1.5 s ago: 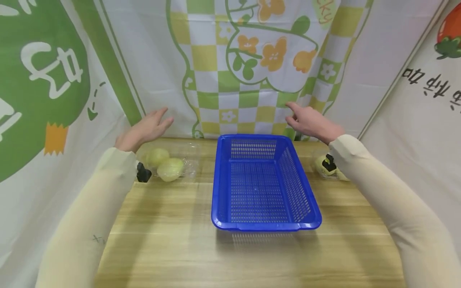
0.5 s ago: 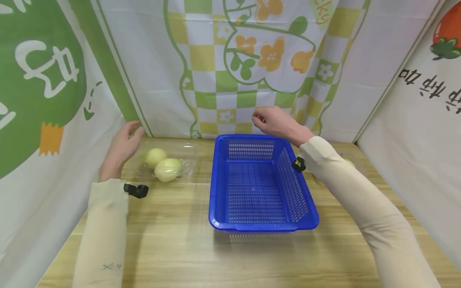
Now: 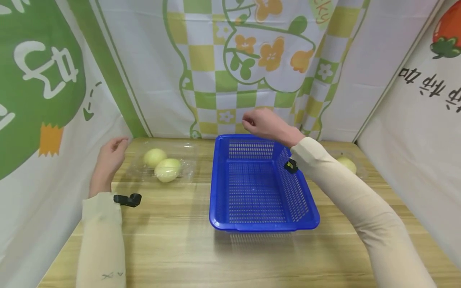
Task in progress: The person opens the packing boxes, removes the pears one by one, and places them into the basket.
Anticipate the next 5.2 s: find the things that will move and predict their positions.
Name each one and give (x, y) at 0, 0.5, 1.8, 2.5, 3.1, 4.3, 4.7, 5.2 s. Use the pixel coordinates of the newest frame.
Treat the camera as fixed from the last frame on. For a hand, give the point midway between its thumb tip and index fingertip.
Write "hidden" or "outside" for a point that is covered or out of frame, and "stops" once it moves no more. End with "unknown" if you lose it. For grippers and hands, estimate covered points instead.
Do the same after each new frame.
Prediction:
left hand: (123, 138) (123, 147) (132, 154) (135, 157) (134, 158) (135, 160) (137, 161) (137, 165)
right hand: (240, 125) (222, 130) (169, 138) (154, 154) (159, 166) (154, 174) stops

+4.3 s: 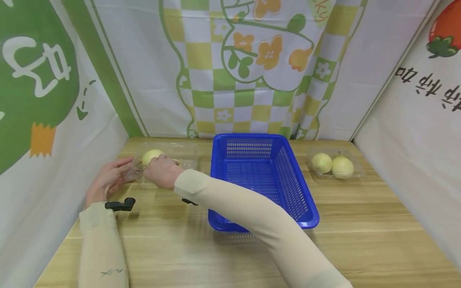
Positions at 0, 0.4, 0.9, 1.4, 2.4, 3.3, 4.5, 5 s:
left hand: (131, 160) (133, 161) (133, 165) (133, 166) (132, 167) (132, 168) (129, 170) (129, 171)
right hand: (151, 174) (152, 176) (152, 174) (153, 174) (152, 175) (151, 175) (152, 154) (152, 148)

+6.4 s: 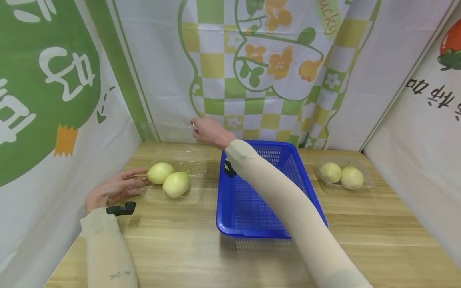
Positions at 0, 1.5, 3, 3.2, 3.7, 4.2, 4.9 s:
left hand: (141, 176) (138, 178) (140, 172) (138, 170) (139, 164) (142, 162) (148, 155)
right hand: (189, 131) (202, 123) (246, 129) (251, 133) (258, 140) (264, 145) (273, 148)

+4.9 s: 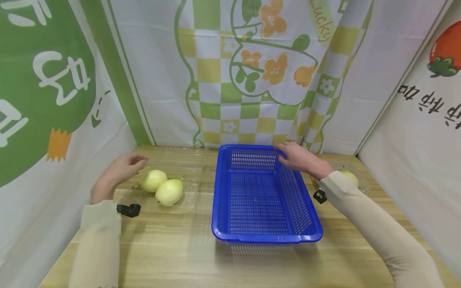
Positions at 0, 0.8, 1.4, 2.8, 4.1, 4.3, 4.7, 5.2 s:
pale yellow pear: (153, 181) (153, 181) (158, 179) (161, 180) (161, 171) (165, 167) (172, 158) (184, 152)
left hand: (144, 159) (154, 170) (158, 175) (163, 179) (164, 168) (168, 165) (177, 156) (188, 154)
right hand: (269, 152) (273, 153) (277, 156) (280, 158) stops

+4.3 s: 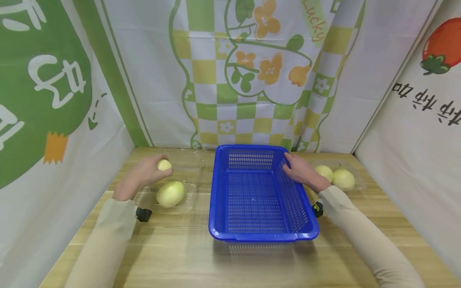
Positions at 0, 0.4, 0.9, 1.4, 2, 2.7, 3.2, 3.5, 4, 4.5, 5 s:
pale yellow pear: (162, 168) (169, 159) (181, 153) (203, 146) (222, 142) (241, 145) (251, 150) (254, 153) (257, 159) (261, 165) (261, 168)
left hand: (165, 166) (174, 157) (185, 154) (207, 148) (224, 144) (243, 147) (255, 149) (259, 152) (261, 158) (264, 162) (262, 166)

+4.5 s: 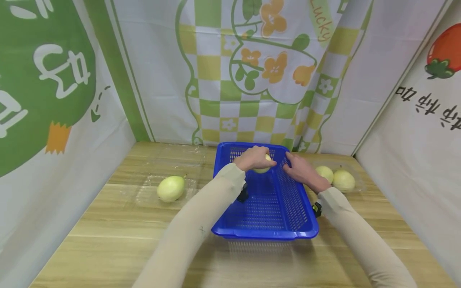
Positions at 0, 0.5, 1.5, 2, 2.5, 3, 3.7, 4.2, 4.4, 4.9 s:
pale yellow pear: (263, 163) (263, 166) (259, 174) stops
left hand: (265, 160) (263, 164) (261, 171) (264, 166) (265, 160) (270, 150) (258, 148) (245, 151) (239, 152) (228, 156)

